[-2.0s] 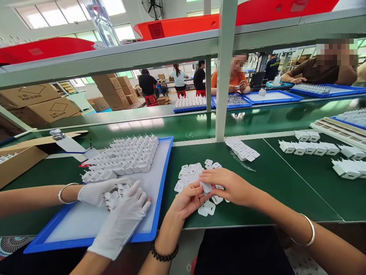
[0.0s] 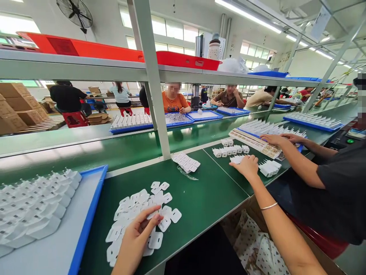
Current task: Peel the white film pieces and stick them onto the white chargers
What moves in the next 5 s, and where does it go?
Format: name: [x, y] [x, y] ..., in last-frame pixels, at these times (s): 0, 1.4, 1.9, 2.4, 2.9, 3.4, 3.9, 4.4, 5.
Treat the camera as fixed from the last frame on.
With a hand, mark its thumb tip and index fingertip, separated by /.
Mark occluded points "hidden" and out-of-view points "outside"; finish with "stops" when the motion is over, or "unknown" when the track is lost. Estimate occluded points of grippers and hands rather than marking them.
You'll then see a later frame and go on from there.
pair of white chargers: [237, 160] [149, 241] [142, 238] [141, 240] [142, 242] [142, 242] [144, 241] [143, 240] [150, 243]
small stack of white film pieces: [153, 214] [156, 210] [144, 218] [144, 222] [146, 223] [145, 223] [147, 222] [147, 221] [157, 219]
white film piece: hidden hidden [169, 216] [160, 224] [161, 225] [160, 226] [160, 226] [160, 225] [168, 235]
left hand: [161, 213]/[161, 207] [170, 238]/[167, 218] [158, 230]/[156, 214] [155, 232]/[155, 215] [156, 234]/[156, 216] [156, 234]/[157, 216] [159, 235]/[158, 216] [161, 236]/[159, 217] [173, 247]/[170, 225]
right hand: [232, 163]/[245, 158] [164, 202]/[164, 209] [168, 220]/[170, 215] [160, 223]/[169, 230] [160, 225]/[172, 231] [159, 226]/[171, 232] [160, 224]/[175, 229] [155, 226]/[167, 229] [157, 215]/[160, 220]

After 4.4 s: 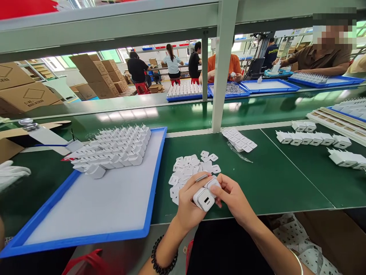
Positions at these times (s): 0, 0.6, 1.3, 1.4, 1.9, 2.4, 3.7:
pair of white chargers: [207, 196] [212, 199] [205, 187] [205, 188] [206, 192] stops
small stack of white film pieces: [202, 178] [211, 180] [199, 172] [198, 172] [198, 176] [200, 176] [202, 177]
white film piece: [214, 186] [221, 197] [211, 181] [210, 180] [212, 183] stops
white film piece: hidden hidden [222, 186] [221, 188] [212, 200] [210, 200] [209, 198]
left hand: [213, 195]/[215, 179] [226, 210]/[224, 190] [213, 190]/[210, 175] [208, 188]/[208, 173] [207, 190]/[208, 176] [209, 190]/[210, 176] [210, 191]/[212, 177]
right hand: [211, 186]/[219, 192] [211, 177]/[213, 182] [224, 181]/[225, 185] [223, 187]/[223, 186] [215, 196]/[223, 206] [212, 195]/[224, 206] [209, 195]/[222, 205]

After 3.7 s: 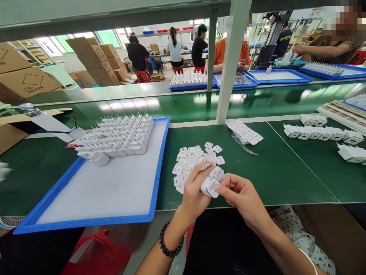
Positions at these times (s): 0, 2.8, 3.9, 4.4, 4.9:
pair of white chargers: [212, 183] [105, 172] stops
pair of white chargers: hidden hidden [229, 186] [227, 184] [224, 179]
small stack of white film pieces: [206, 167] [214, 173] [228, 167] [226, 166] [227, 164]
left hand: [214, 181]/[217, 167] [221, 190]/[225, 174] [238, 198]/[241, 181] [237, 194]/[239, 176] [233, 187]/[235, 171]

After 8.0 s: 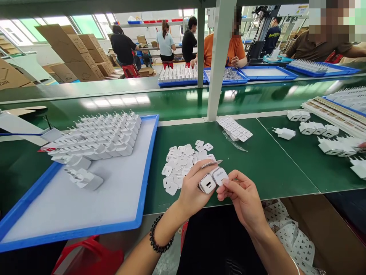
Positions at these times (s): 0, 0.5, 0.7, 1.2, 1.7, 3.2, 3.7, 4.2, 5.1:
white film piece: hidden hidden hidden hidden hidden [225, 180] [210, 184] stops
left hand: [217, 180]/[220, 168] [217, 180]/[220, 167] [218, 180]/[220, 167] [217, 180]/[219, 168] [224, 189]/[226, 174] [213, 178]/[216, 164] [211, 178]/[217, 166] stops
right hand: [222, 179]/[229, 186] [221, 178]/[227, 186] [220, 177]/[227, 186] [219, 178]/[227, 187] [220, 180]/[222, 170] [227, 179]/[228, 176] [214, 181]/[221, 193] [214, 181]/[223, 194] [213, 180]/[224, 195]

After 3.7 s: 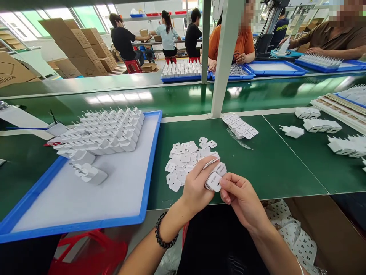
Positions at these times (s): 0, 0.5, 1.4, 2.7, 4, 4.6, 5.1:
pair of white chargers: [215, 176] [214, 177] [215, 177] [214, 178] hidden [116, 169] [118, 181]
pair of white chargers: [293, 131] [293, 131] [293, 131] [293, 131] [288, 126] [297, 120] [226, 161]
small stack of white film pieces: [211, 162] [211, 163] [212, 163] [210, 162] hidden [120, 166] [213, 161]
right hand: [219, 179]/[225, 191] [218, 179]/[227, 192] [218, 177]/[229, 192] [209, 176]/[219, 163] [292, 130]/[296, 123] [293, 122]/[311, 118] [227, 172]/[223, 135]

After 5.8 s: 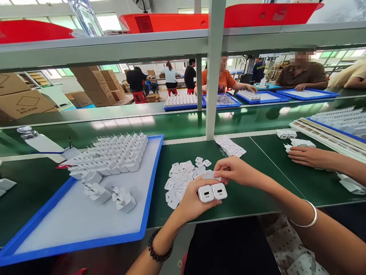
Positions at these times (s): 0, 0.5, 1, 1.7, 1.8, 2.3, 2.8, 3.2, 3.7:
pair of white chargers: [212, 192] [214, 195] [212, 191] [208, 186] stops
white film piece: hidden hidden [223, 179] [231, 178] [230, 177] [217, 186] [218, 187] [218, 187] [215, 185]
left hand: [224, 205]/[222, 186] [225, 206]/[223, 188] [223, 204]/[223, 185] [218, 193]/[216, 178] [215, 191]/[214, 177] [209, 189]/[213, 175] [209, 190]/[214, 177] [209, 191]/[215, 178] [207, 191]/[212, 177]
right hand: [213, 176]/[217, 179] [214, 178]/[219, 182] [218, 178]/[222, 180] [231, 175]/[230, 177] [230, 177]/[229, 174] [220, 187]/[221, 194] [219, 186]/[224, 197] [219, 184]/[226, 197] [215, 180]/[223, 193]

